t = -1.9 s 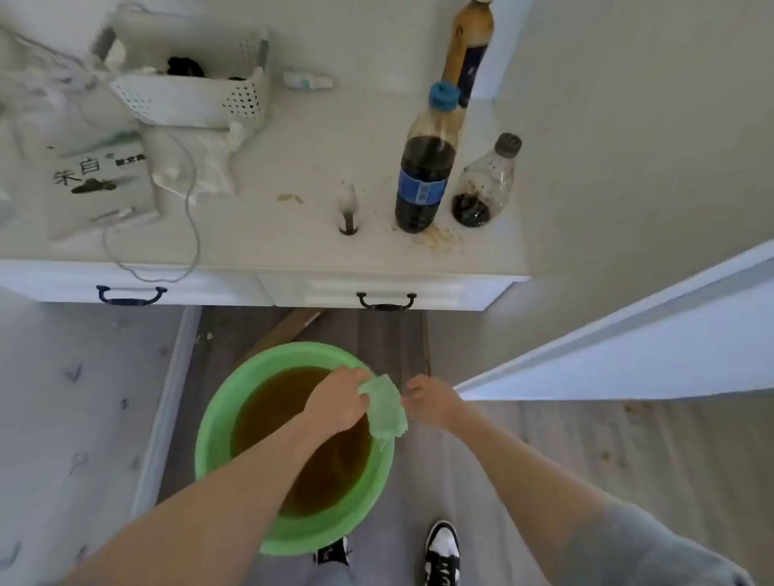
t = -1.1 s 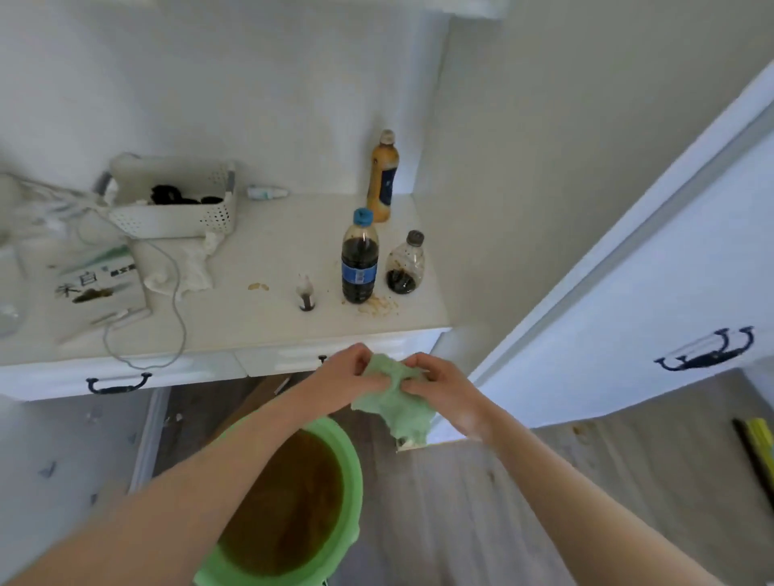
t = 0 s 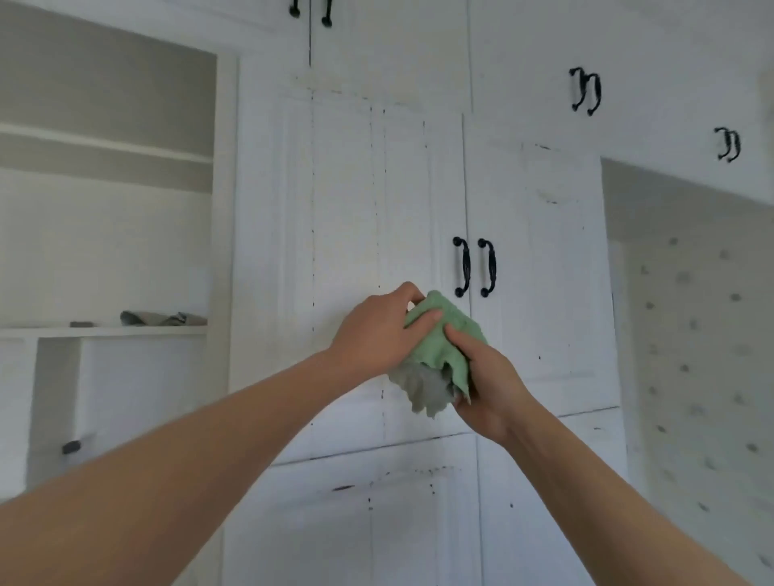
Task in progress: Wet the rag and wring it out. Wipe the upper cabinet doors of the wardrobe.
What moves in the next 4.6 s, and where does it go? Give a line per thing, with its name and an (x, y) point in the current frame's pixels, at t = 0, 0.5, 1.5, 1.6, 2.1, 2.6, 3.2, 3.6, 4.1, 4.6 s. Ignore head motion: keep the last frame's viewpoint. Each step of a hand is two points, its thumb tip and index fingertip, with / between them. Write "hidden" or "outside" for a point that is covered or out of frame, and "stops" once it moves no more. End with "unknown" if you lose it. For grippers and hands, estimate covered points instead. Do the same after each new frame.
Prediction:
green rag: (435, 352) (446, 221) (454, 117) (426, 108) (388, 121) (400, 98) (347, 73) (281, 73) (297, 109) (348, 99)
left hand: (440, 309)/(424, 307) (396, 206)/(398, 192) (360, 139)/(368, 120) (357, 137)/(367, 118) (349, 140)/(360, 113) (327, 132)/(335, 123) (267, 140)/(277, 115) (267, 144)/(266, 122) (258, 138)/(266, 114) (231, 125)/(258, 120)
right hand: (447, 328)/(427, 326) (459, 199)/(453, 204) (453, 133)/(448, 130) (431, 126)/(417, 120) (395, 137)/(381, 108) (392, 113)/(391, 86) (355, 95)/(347, 79) (289, 95)/(269, 64) (316, 125)/(293, 104) (344, 126)/(343, 92)

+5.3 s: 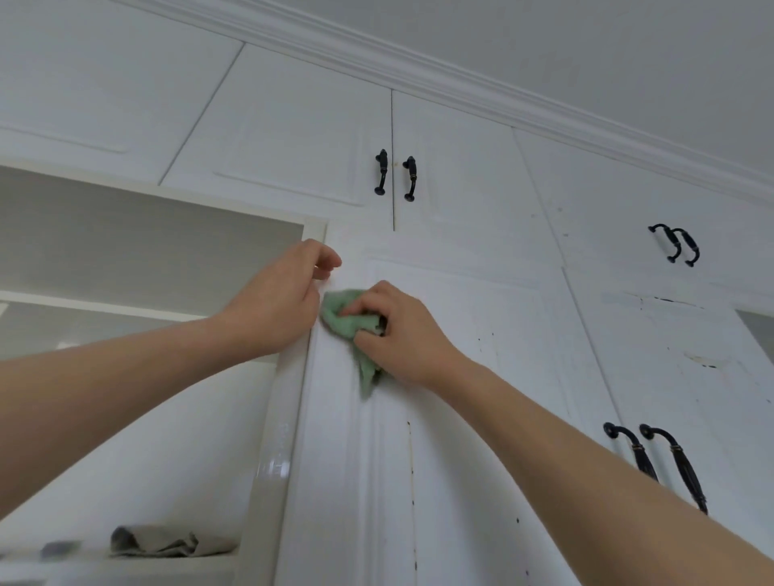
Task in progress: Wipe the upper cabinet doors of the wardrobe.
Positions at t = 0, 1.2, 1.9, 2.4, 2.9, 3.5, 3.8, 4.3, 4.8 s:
green rag: (354, 324) (473, 322) (558, 316) (555, 315) (578, 393) (567, 359) (535, 398) (523, 361) (425, 381)
left hand: (304, 280)/(332, 262) (396, 303)/(417, 292) (427, 306)/(451, 294) (492, 330)/(489, 317) (499, 339)/(485, 319) (466, 326)/(479, 317) (432, 331)/(441, 331) (384, 336)/(402, 332) (346, 340)/(381, 331)
right hand: (357, 331)/(339, 315) (486, 324)/(466, 305) (572, 325)/(553, 304) (575, 321)/(548, 314) (586, 376)/(572, 387) (591, 360)/(564, 355) (546, 391)/(522, 383) (536, 364)/(518, 337) (433, 392)/(409, 368)

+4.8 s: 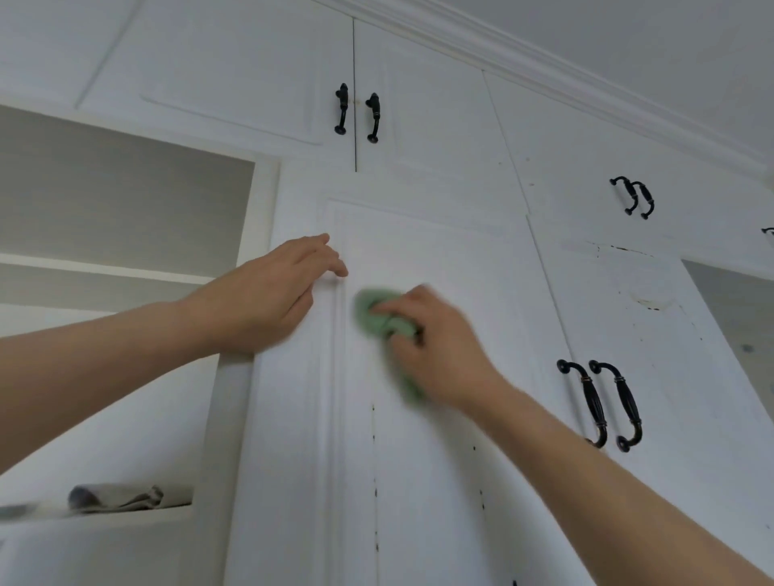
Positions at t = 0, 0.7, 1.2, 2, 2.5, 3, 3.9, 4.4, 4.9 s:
green rag: (385, 323) (338, 292) (267, 420) (364, 463) (487, 391) (514, 368) (520, 361) (541, 457) (576, 529)
left hand: (302, 282)/(339, 274) (278, 270)/(307, 274) (303, 279)/(335, 279) (364, 335)/(379, 320) (390, 330)/(408, 317) (444, 355)/(446, 343) (489, 356)/(478, 336) (486, 384)/(475, 349) (490, 403)/(489, 362)
right hand: (392, 333)/(368, 310) (348, 306)/(326, 287) (282, 436)/(248, 427) (376, 480)/(344, 462) (497, 391)/(473, 373) (535, 382)/(510, 359) (544, 380)/(518, 358) (555, 477)/(536, 458) (591, 557)/(572, 539)

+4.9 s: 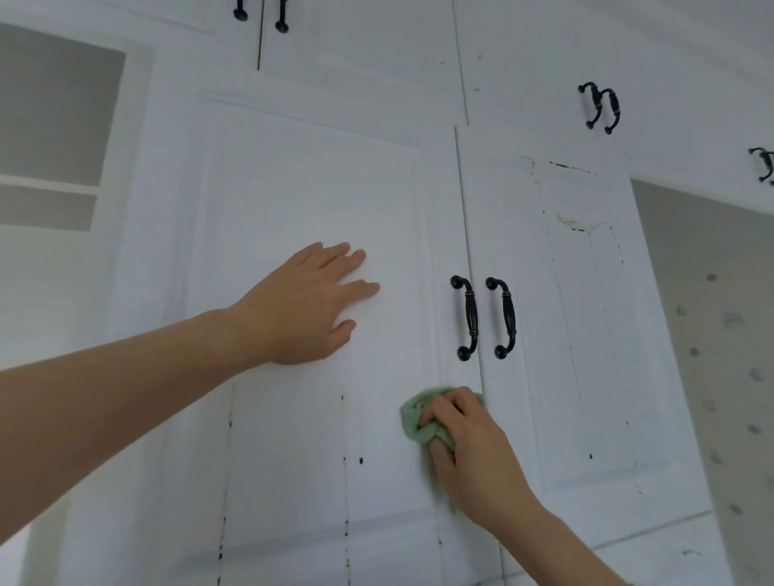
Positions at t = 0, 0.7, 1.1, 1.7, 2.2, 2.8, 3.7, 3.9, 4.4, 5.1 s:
green rag: (427, 418) (471, 412) (432, 392) (289, 444) (185, 503) (167, 403) (358, 399) (214, 523) (388, 484) (469, 464)
left hand: (359, 312)/(376, 276) (341, 327)/(375, 299) (286, 319)/(310, 314) (215, 326)/(240, 320) (188, 323)/(236, 307) (177, 312)/(229, 304) (219, 360)/(262, 322) (231, 369)/(266, 336) (319, 386)/(344, 343) (359, 423)/(369, 376)
right hand: (435, 439)/(420, 425) (477, 413)/(457, 391) (439, 395)/(419, 366) (296, 468)/(262, 430) (209, 525)/(161, 502) (180, 413)/(145, 374) (370, 402)/(358, 374) (236, 546)/(188, 514) (400, 499)/(384, 494) (474, 474)/(455, 459)

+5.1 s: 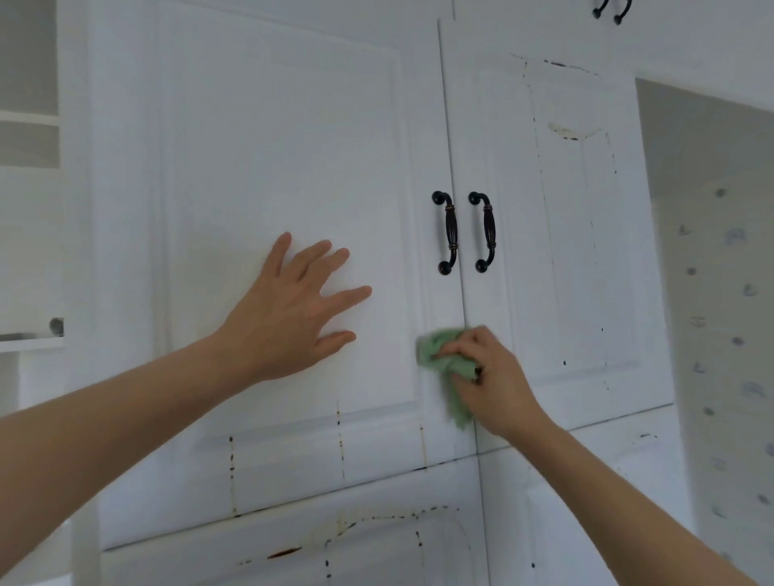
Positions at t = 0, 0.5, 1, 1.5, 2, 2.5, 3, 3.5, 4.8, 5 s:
green rag: (447, 364) (414, 454) (401, 436) (401, 402) (331, 349) (410, 420) (328, 437) (279, 441) (204, 524) (132, 475)
left hand: (345, 331)/(353, 291) (337, 333)/(359, 319) (269, 334)/(288, 315) (245, 348)/(274, 335) (231, 340)/(264, 327) (238, 349)/(264, 338) (216, 343)/(252, 334) (176, 335)/(216, 331) (173, 337)/(214, 328) (163, 333)/(209, 321)
right hand: (452, 372)/(434, 360) (415, 465)/(405, 453) (401, 444)/(382, 426) (401, 406)/(396, 373) (332, 356)/(321, 329) (414, 441)/(394, 427) (339, 445)/(314, 430) (279, 450)/(277, 437) (197, 534)/(181, 535) (140, 499)/(94, 475)

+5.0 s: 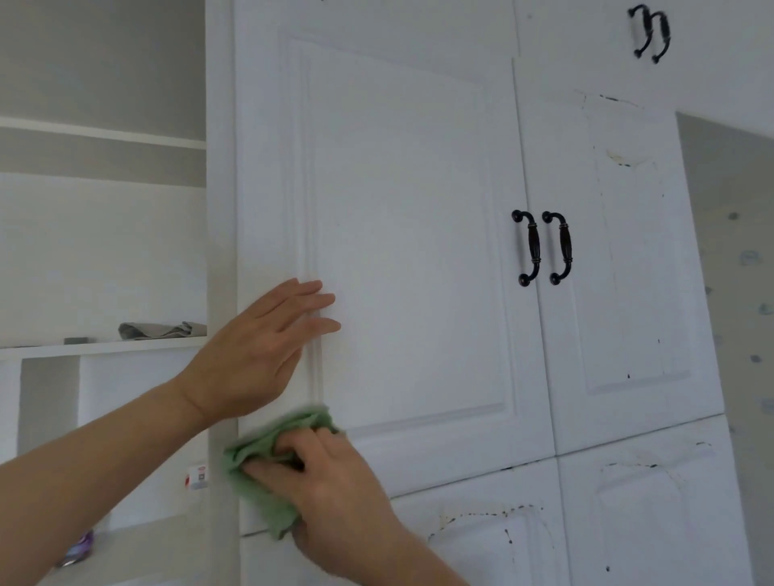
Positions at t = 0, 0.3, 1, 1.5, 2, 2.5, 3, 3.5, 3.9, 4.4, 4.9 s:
green rag: (273, 462) (285, 439) (407, 475) (502, 468) (558, 363) (571, 354) (620, 282) (657, 182) (643, 147) (673, 111) (648, 99)
left hand: (298, 331)/(330, 322) (308, 335)/(341, 318) (404, 370)/(418, 337) (465, 371)/(467, 347) (518, 332)/(511, 316) (524, 319)/(514, 305) (595, 265)/(595, 259) (598, 174)/(594, 141) (598, 157)/(587, 143) (593, 152)/(588, 144) (591, 147)/(582, 135)
right hand: (282, 484)/(244, 460) (302, 474)/(266, 433) (418, 501)/(405, 498) (513, 496)/(491, 481) (570, 383)/(544, 362) (587, 363)/(556, 352) (619, 298)/(613, 262) (656, 199)/(649, 169) (632, 165)/(639, 128) (665, 122)/(669, 99) (635, 105)/(640, 83)

